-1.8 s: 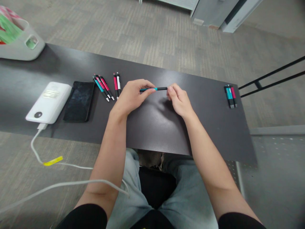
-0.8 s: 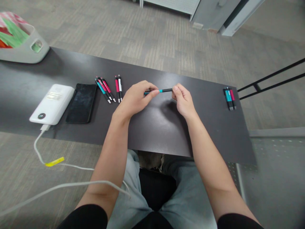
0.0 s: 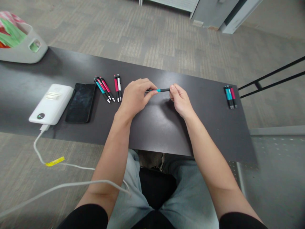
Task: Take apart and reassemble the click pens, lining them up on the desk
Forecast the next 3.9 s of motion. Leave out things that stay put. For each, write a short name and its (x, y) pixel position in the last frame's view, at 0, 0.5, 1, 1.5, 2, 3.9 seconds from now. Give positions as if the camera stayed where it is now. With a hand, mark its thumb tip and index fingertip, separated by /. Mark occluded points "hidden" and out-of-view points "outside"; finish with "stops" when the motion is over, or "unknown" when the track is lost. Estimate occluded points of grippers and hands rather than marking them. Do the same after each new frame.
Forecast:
teal and black click pen: (159, 90) (161, 92) (231, 94) (225, 96) stops
left hand: (157, 92)/(157, 94) (157, 93)/(155, 75) (165, 92)/(155, 88) (162, 95)/(160, 91) (159, 95)/(154, 91) unknown
right hand: (166, 82)/(173, 95) (165, 89)/(171, 91) (236, 96)/(241, 100) (226, 103)/(227, 106) (225, 103)/(224, 105) (107, 74)/(101, 73)

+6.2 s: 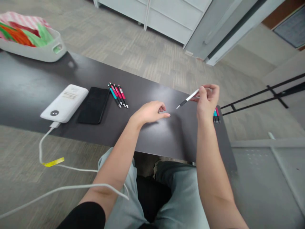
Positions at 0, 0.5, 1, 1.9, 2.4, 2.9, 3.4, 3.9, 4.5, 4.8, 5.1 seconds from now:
white click pen barrel: (192, 97) (199, 111) (196, 116) (189, 111) (189, 111) (189, 113) (189, 112) (191, 114) (189, 108) stops
black pen grip section: (183, 104) (189, 109) (192, 108) (186, 106) (184, 106) (185, 107) (185, 107) (191, 105) (186, 101) (184, 102) (184, 103)
silver pen tip cone: (178, 107) (183, 106) (190, 104) (183, 102) (182, 102) (160, 104) (158, 106) hidden hidden hidden hidden
left hand: (171, 116)/(165, 112) (190, 111)/(188, 109) (188, 94)/(186, 99) (187, 94)/(180, 100) (183, 94)/(178, 97) (156, 104)/(157, 103) (156, 108)/(158, 103) (194, 102)/(186, 103) (191, 98)/(182, 101) (190, 99)/(180, 102) (191, 100)/(178, 104)
right hand: (199, 82)/(203, 87) (205, 108)/(207, 110) (196, 110)/(185, 121) (183, 110)/(181, 113) (182, 109)/(181, 112) (181, 110)/(182, 112) (182, 109)/(181, 112) (190, 105)/(179, 115) (185, 105)/(176, 110) (181, 107)/(178, 111) (178, 108)/(175, 111)

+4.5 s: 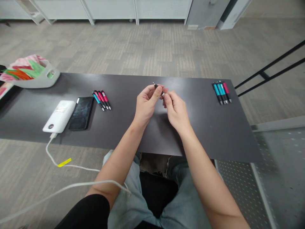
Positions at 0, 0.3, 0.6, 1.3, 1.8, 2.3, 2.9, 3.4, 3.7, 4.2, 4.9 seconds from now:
white click pen barrel: (163, 95) (163, 95) (163, 96) (167, 101) (166, 101) (178, 100) (176, 102) (174, 103) (172, 104) (177, 103) (176, 103)
black pen grip section: (158, 88) (158, 89) (158, 90) (158, 91) (153, 88) (146, 93) (150, 100) (147, 102) stops
thin white ink refill: hidden hidden hidden hidden (159, 96) (168, 93) (166, 95) (164, 98) (162, 99) (167, 97) (166, 97)
small pen spring: hidden hidden hidden hidden hidden (166, 91) (164, 93) (162, 97) (160, 98) (151, 96) (154, 102)
left hand: (166, 82)/(161, 88) (167, 83)/(160, 90) (166, 84)/(158, 93) (166, 83)/(156, 93) (157, 76)/(150, 88) (150, 92)/(144, 88) (152, 106)/(153, 96) (148, 106)/(151, 97) (157, 103)/(159, 95) (149, 96)/(151, 96) (155, 105)/(153, 104)
right hand: (160, 93)/(158, 100) (156, 95)/(160, 101) (154, 97)/(159, 102) (154, 96)/(158, 99) (155, 97)/(160, 100) (166, 96)/(171, 100) (166, 99)/(170, 101) (164, 101)/(168, 103) (163, 103)/(165, 105) (167, 100)/(169, 102) (167, 101)/(169, 103)

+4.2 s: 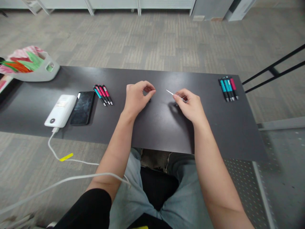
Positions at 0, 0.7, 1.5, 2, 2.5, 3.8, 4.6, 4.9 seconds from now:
white click pen barrel: (181, 99) (180, 99) (179, 100) (175, 102) (186, 97) (177, 99) (175, 99) (173, 98)
thin white ink refill: (170, 92) (169, 93) (168, 95) (164, 98) (159, 90) (159, 98) stops
small pen spring: (154, 91) (157, 98) stops
left hand: (152, 92)/(154, 92) (157, 101)/(156, 99) (153, 99)/(155, 98) (161, 100)/(162, 95) (151, 91)/(152, 91) (158, 102)/(159, 93) (150, 104)/(153, 92) (151, 105)/(153, 93)
right hand: (170, 96)/(173, 98) (171, 97)/(172, 99) (169, 98)/(171, 100) (166, 100)/(167, 102) (175, 93)/(178, 92) (171, 101)/(174, 95) (172, 102)/(177, 93) (170, 101)/(173, 90)

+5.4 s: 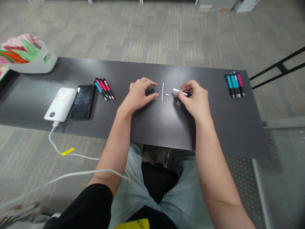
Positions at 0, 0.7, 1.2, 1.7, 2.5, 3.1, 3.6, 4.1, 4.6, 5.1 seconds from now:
white click pen barrel: (181, 92) (176, 98) (175, 95) (175, 95) (183, 85) (175, 93) (154, 76) (154, 79) (156, 86) (158, 89)
thin white ink refill: (163, 92) (163, 92) (163, 92) (163, 92) (163, 92) (163, 92) (163, 92) (170, 91) (177, 102) (178, 90)
small white click plunger: (167, 95) (167, 95) (167, 95) (168, 95) (165, 81) (170, 89) hidden hidden hidden hidden
left hand: (156, 95)/(158, 87) (149, 85)/(150, 82) (149, 86)/(150, 83) (162, 92)/(165, 90) (162, 84)/(162, 82) (171, 91)/(168, 87) (163, 73)/(158, 71) (167, 79)/(161, 77) (163, 86)/(165, 82) (164, 90)/(166, 90)
right hand: (177, 95)/(179, 89) (171, 105)/(175, 93) (170, 105)/(173, 95) (173, 96)/(176, 95) (178, 90)/(179, 86) (172, 95)/(169, 92) (163, 99)/(160, 95) (170, 97)/(174, 100) (177, 109)/(182, 108) (181, 98)/(183, 97)

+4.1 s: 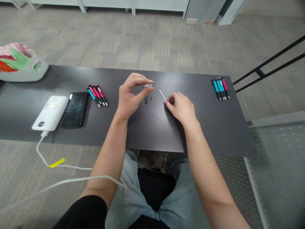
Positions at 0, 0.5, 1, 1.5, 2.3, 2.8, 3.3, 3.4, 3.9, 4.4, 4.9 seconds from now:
white click pen barrel: (147, 86) (150, 91) (152, 95) (156, 99) (151, 94) (148, 94) (141, 97) stops
thin white ink refill: (163, 96) (170, 106) (169, 96) (174, 94) (161, 84) (155, 83) (148, 87) (147, 88) (147, 91) (149, 92) (149, 92)
small pen spring: (151, 99) (151, 99) (151, 99) (151, 99) (151, 99) (151, 99) (152, 98) (152, 98) (158, 88) (157, 88) (161, 86)
left hand: (159, 85)/(153, 84) (156, 92)/(157, 88) (157, 96)/(158, 95) (162, 100)/(163, 100) (162, 92)/(158, 91) (156, 91)/(154, 90) (146, 96)/(148, 93) (146, 96)/(148, 94) (144, 98)/(146, 96) (146, 99)/(148, 97) (146, 99)/(148, 97)
right hand: (164, 102)/(168, 104) (171, 113)/(176, 111) (173, 103)/(175, 102) (165, 96)/(170, 96) (155, 83)/(159, 89) (150, 85)/(153, 84) (152, 100)/(152, 97) (153, 100)/(151, 98) (153, 87)/(163, 88) (153, 85)/(164, 86) (158, 84)/(167, 85)

